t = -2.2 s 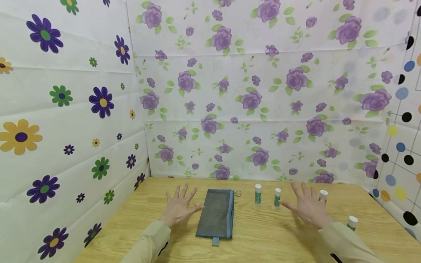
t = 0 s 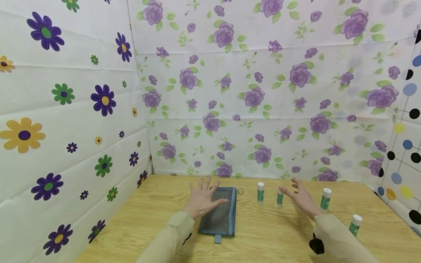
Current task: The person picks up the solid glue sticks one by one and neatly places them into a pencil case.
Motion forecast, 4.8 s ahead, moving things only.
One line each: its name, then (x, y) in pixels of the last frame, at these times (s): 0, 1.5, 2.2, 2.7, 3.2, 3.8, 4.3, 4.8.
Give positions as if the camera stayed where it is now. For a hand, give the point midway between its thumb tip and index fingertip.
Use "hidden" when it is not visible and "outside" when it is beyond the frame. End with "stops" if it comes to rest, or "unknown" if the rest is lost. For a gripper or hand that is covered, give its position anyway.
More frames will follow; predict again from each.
left hand: (220, 189) (231, 191) unknown
right hand: (283, 181) (278, 187) stops

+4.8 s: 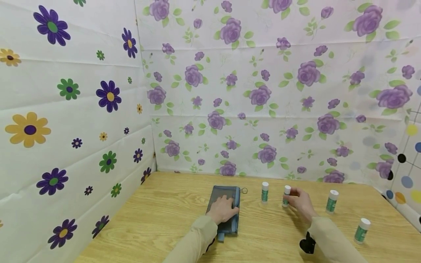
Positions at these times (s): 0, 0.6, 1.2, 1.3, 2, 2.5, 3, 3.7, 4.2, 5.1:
small green and white glue stick: (286, 195) (287, 192) (284, 190) (284, 190) (279, 188) (274, 187) (264, 190) (255, 192) (251, 194) (245, 196)
left hand: (232, 203) (230, 206) (229, 204) (228, 203) (227, 199) stops
right hand: (281, 190) (281, 187) (279, 185) (278, 184) (275, 182) (269, 181) (260, 184) (250, 185) (247, 188) (240, 189)

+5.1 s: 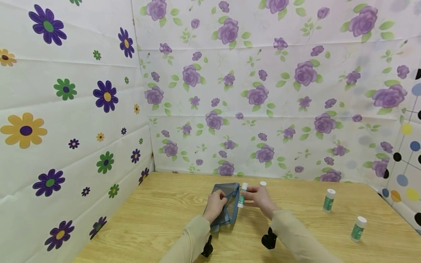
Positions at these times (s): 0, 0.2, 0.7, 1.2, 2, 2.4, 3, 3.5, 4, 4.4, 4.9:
small green and white glue stick: (243, 195) (241, 196) (239, 197) (238, 200) (236, 205) (236, 206) (232, 207) (228, 205) stops
right hand: (238, 189) (237, 190) (237, 191) (235, 192) (234, 198) (233, 200) (233, 202) (234, 198) (235, 194) (238, 194) (244, 194)

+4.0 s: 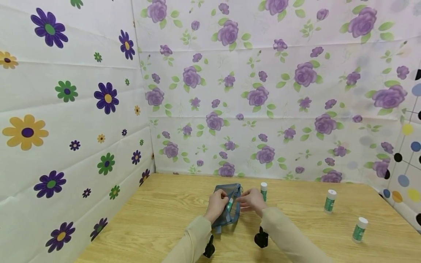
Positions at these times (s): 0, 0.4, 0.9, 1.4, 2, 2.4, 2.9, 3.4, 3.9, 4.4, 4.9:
right hand: (236, 195) (238, 195) (245, 195) (254, 197) (263, 195) (265, 194) (267, 193) (267, 192) (267, 190) (267, 187) (265, 186)

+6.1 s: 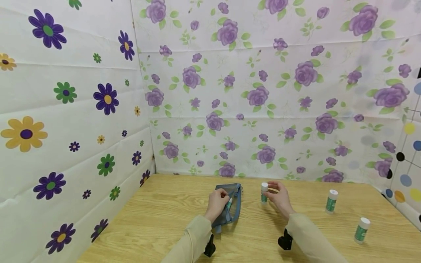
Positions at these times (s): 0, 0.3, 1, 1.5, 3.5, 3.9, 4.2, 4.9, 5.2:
green and white glue stick: (264, 193) (264, 193) (264, 193) (264, 193) (263, 191) (263, 192) (262, 193) (258, 195) (256, 196)
right hand: (262, 186) (261, 186) (260, 187) (260, 187) (260, 184) (260, 184) (259, 185) (255, 186) (253, 187)

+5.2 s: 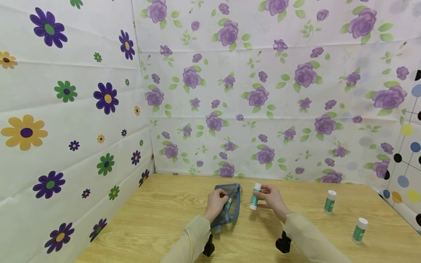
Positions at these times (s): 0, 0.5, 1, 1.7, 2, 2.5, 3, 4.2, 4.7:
green and white glue stick: (255, 197) (253, 198) (249, 200) (241, 203) (238, 204) (236, 205) (235, 206) (231, 208) (231, 208)
right hand: (252, 187) (250, 189) (246, 192) (238, 195) (235, 196) (233, 197) (233, 198) (230, 202) (234, 200)

